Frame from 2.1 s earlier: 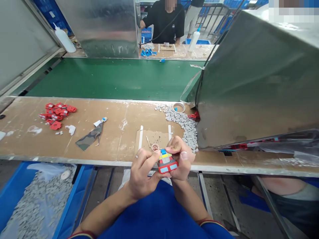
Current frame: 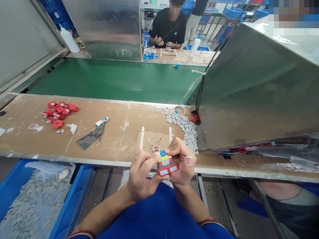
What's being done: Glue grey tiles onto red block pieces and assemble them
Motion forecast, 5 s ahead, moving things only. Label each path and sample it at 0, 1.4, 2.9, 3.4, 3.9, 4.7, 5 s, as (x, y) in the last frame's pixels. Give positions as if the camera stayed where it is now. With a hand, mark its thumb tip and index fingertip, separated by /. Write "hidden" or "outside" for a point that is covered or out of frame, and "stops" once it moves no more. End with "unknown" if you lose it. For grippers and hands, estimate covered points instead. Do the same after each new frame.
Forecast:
red block assembly with grey tiles and blue-yellow top: (166, 164) (175, 166) (184, 180) (172, 160) (170, 162) (162, 163) (158, 166)
left hand: (168, 173)/(162, 153) (176, 173)/(171, 156) (176, 188)/(168, 173) (172, 171)/(167, 146) (167, 170)/(168, 149) (167, 174)/(165, 148) (159, 174)/(155, 151)
right hand: (188, 155)/(167, 160) (197, 156)/(175, 159) (230, 187)/(192, 178) (196, 156)/(174, 153) (196, 154)/(173, 152) (201, 160)/(179, 154) (186, 164)/(165, 158)

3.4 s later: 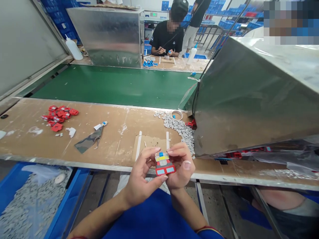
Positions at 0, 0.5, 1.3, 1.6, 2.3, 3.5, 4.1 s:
red block assembly with grey tiles and blue-yellow top: (164, 164) (163, 166) (155, 167) (150, 169) (151, 181) (154, 182) (154, 182)
left hand: (164, 175)/(160, 150) (161, 174)/(160, 153) (160, 178)/(158, 153) (152, 177)/(148, 155) (148, 187)/(150, 170) (156, 183)/(158, 183) (157, 181)/(157, 182)
right hand: (186, 160)/(166, 157) (186, 159)/(166, 157) (190, 164)/(170, 158) (176, 168)/(156, 162) (151, 196)/(152, 165) (155, 185)/(157, 178) (155, 186)/(156, 179)

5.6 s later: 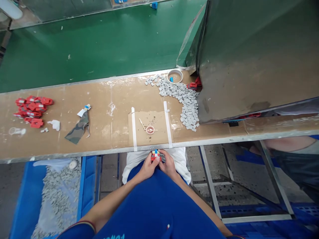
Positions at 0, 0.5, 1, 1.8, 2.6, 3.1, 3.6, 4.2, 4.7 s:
left hand: (160, 156)/(159, 156) (160, 156)/(158, 157) (159, 157)/(158, 157) (158, 153)/(157, 156) (157, 153)/(155, 156) (156, 148)/(156, 154) unknown

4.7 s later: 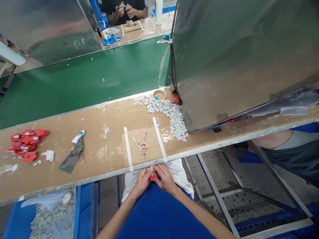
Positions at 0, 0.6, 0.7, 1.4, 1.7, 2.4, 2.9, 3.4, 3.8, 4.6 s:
left hand: (151, 168)/(151, 174) (150, 165)/(153, 168) stops

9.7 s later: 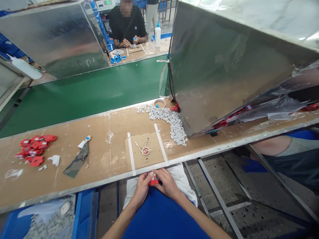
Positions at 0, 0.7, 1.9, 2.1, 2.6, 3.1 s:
red block assembly with grey tiles and blue-yellow top: (154, 180) (153, 179) (151, 174) (154, 170) (161, 169) (168, 174)
left hand: (153, 172)/(156, 171) (153, 172)/(155, 173) (155, 184)/(149, 162) (156, 183)/(149, 160) (157, 183)/(150, 159) (170, 194)/(160, 160)
right hand: (152, 181)/(150, 171) (153, 180)/(150, 171) (152, 175)/(145, 161) (149, 180)/(145, 159) (165, 179)/(149, 163) (174, 190)/(145, 165)

